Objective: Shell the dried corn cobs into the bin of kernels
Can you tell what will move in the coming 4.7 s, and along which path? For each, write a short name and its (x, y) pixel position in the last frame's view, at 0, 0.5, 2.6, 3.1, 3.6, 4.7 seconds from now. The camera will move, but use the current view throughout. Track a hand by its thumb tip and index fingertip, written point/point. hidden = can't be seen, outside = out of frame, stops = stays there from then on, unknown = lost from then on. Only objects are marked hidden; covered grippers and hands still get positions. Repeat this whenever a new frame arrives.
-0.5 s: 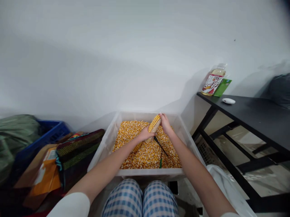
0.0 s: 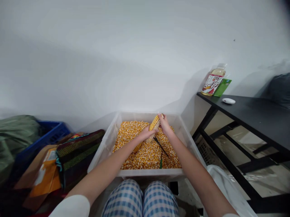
partly shelled yellow corn cob: (154, 125) (155, 128) (153, 127) (152, 127) (152, 125) (143, 130)
left hand: (159, 130)/(156, 128) (161, 133)/(158, 131) (158, 132)/(157, 128) (158, 131)/(156, 128) (156, 128)/(156, 126) (141, 115)/(140, 117)
right hand: (159, 113)/(160, 114) (163, 113)/(160, 116) (160, 116)/(155, 123) (157, 116)/(153, 121) (155, 116)/(152, 115) (143, 123)/(142, 127)

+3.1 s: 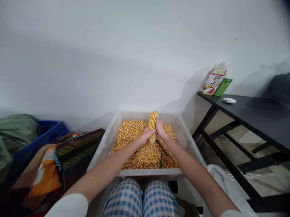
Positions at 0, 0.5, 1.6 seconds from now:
partly shelled yellow corn cob: (152, 127) (152, 125) (143, 130)
left hand: (158, 131)/(156, 127) (156, 128)/(157, 126) (141, 115)/(140, 116)
right hand: (157, 116)/(153, 120) (155, 115)/(153, 114) (143, 123)/(142, 127)

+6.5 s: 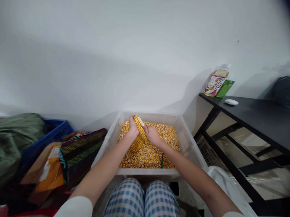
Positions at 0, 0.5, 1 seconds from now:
partly shelled yellow corn cob: (141, 128) (143, 129) (146, 132)
right hand: (143, 126)/(144, 130) (147, 120)/(145, 125) (148, 120)/(145, 117)

